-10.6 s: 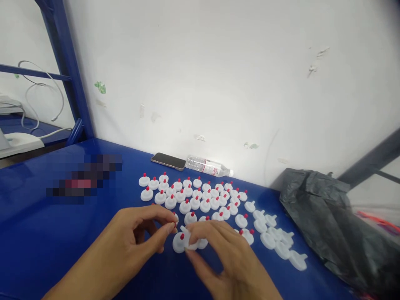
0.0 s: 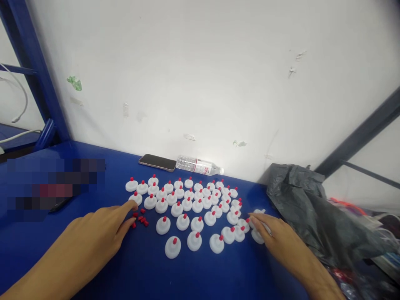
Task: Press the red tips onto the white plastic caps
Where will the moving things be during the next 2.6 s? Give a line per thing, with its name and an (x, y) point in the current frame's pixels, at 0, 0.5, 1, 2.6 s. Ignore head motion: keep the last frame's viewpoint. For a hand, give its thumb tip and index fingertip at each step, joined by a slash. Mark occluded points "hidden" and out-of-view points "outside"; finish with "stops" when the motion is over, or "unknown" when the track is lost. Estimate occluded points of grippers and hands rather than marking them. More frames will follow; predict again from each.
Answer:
white plastic cap: (257, 218) (261, 203) (195, 228) (188, 244)
right hand: (255, 220)/(248, 218) (258, 205)/(260, 197) (198, 247)/(185, 227) (182, 260)/(176, 230)

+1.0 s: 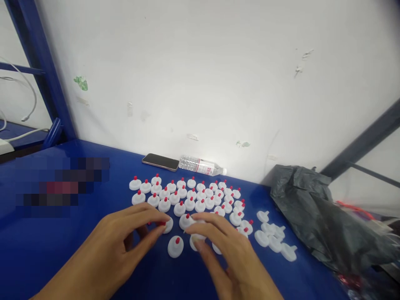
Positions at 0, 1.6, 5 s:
white plastic cap: (198, 228) (191, 244) (115, 218)
small red tip: (164, 223) hidden (114, 213)
right hand: (201, 247)/(189, 227) (185, 259)/(180, 229) (217, 246)/(211, 219)

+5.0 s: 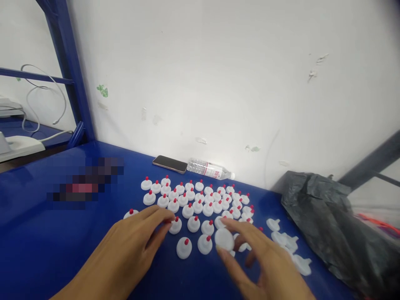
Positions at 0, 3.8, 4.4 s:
white plastic cap: (224, 240) hidden (142, 222)
white plastic cap: hidden (268, 248) (210, 250)
small red tip: (171, 220) hidden (142, 217)
left hand: (165, 219)/(172, 221) (168, 224)/(174, 226) (186, 240)/(199, 243)
right hand: (226, 249)/(221, 222) (270, 251)/(266, 248) (210, 266)/(200, 241)

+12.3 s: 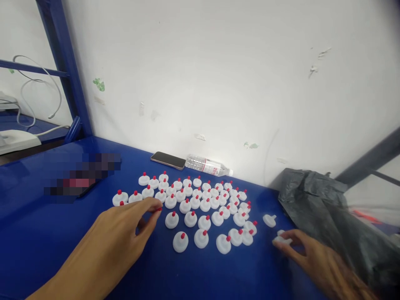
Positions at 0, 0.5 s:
white plastic cap: (281, 240) (203, 242)
small red tip: (159, 208) (182, 228)
left hand: (154, 210)/(161, 208) (175, 229)/(184, 227)
right hand: (278, 238)/(278, 239) (200, 257)/(203, 224)

